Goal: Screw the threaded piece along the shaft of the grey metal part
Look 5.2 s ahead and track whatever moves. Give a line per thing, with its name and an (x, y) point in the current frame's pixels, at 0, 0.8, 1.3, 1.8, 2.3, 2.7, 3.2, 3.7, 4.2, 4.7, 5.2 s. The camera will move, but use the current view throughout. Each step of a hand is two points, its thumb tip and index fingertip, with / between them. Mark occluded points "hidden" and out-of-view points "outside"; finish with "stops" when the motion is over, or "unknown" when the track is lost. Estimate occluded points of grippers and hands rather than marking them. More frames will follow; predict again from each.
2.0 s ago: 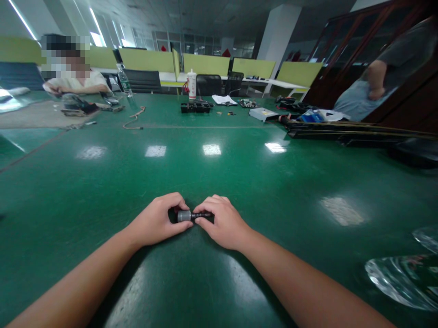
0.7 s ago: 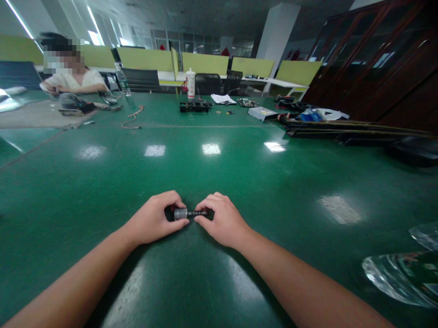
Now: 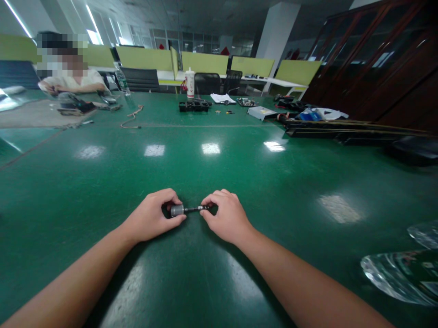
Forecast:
small dark threaded piece: (201, 208) (204, 206) (195, 212) (194, 214) (195, 210) (194, 212) (194, 213) (195, 212) (197, 211) (199, 209) (202, 206)
left hand: (183, 215)/(178, 210) (182, 213)/(183, 205) (189, 217)/(190, 213) (187, 223)/(189, 212) (190, 217)/(187, 210) (190, 221)/(186, 213) (188, 220)/(186, 214) (186, 219)/(183, 214) (186, 217)/(182, 213) stops
right hand: (203, 211)/(202, 208) (204, 209)/(203, 206) (197, 217)/(194, 211) (197, 218)/(190, 204) (197, 214)/(190, 200) (195, 215)/(190, 210) (194, 217)/(190, 213) (196, 215)/(193, 212) (198, 215)/(194, 211) (200, 213)/(197, 208) (205, 209)/(200, 206)

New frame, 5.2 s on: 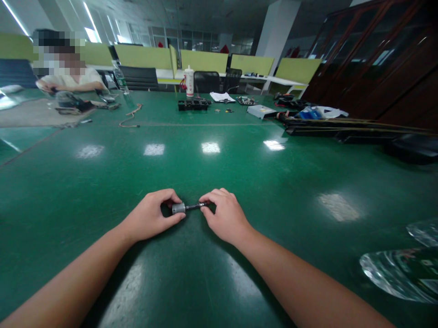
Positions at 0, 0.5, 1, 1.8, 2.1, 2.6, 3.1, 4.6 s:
small dark threaded piece: (201, 205) (199, 206) (193, 212) (192, 213) (192, 214) (192, 214) (192, 213) (203, 200)
left hand: (183, 213)/(179, 209) (184, 214)/(181, 209) (187, 216)/(184, 212) (185, 222)/(185, 212) (183, 223)/(183, 212) (184, 223)/(186, 212) (186, 223)/(186, 213) (184, 212)/(181, 206)
right hand: (203, 208)/(199, 204) (201, 209)/(196, 207) (197, 215)/(189, 203) (194, 217)/(189, 213) (193, 219)/(191, 216) (193, 219)/(191, 216) (193, 217)/(187, 213) (206, 203)/(200, 200)

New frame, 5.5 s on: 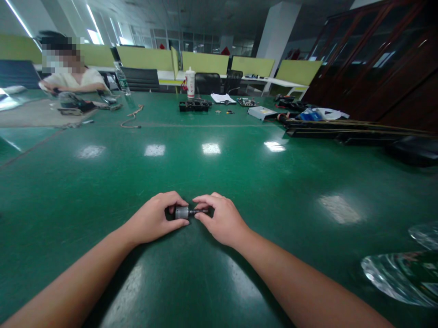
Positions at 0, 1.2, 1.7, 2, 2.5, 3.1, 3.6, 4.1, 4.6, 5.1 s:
small dark threaded piece: (196, 211) (193, 215) (193, 214) (193, 214) (193, 214) (198, 209) (201, 207) (205, 202) (194, 213) (193, 212)
right hand: (198, 216)/(190, 204) (194, 219)/(190, 215) (192, 218)/(191, 215) (194, 219)/(191, 215) (194, 217)/(191, 213) (200, 213)/(196, 209) (202, 209)/(198, 206) (209, 203)/(202, 201) (197, 216)/(190, 207) (196, 215)/(189, 211)

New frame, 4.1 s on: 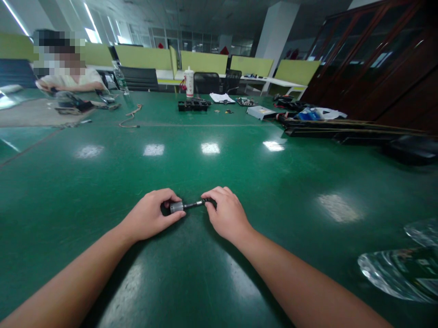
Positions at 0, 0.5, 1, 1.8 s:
small dark threaded piece: (204, 201) (192, 212) stops
right hand: (208, 203)/(201, 200) (195, 216)/(188, 206) (194, 214)/(188, 210) (193, 218)/(188, 212)

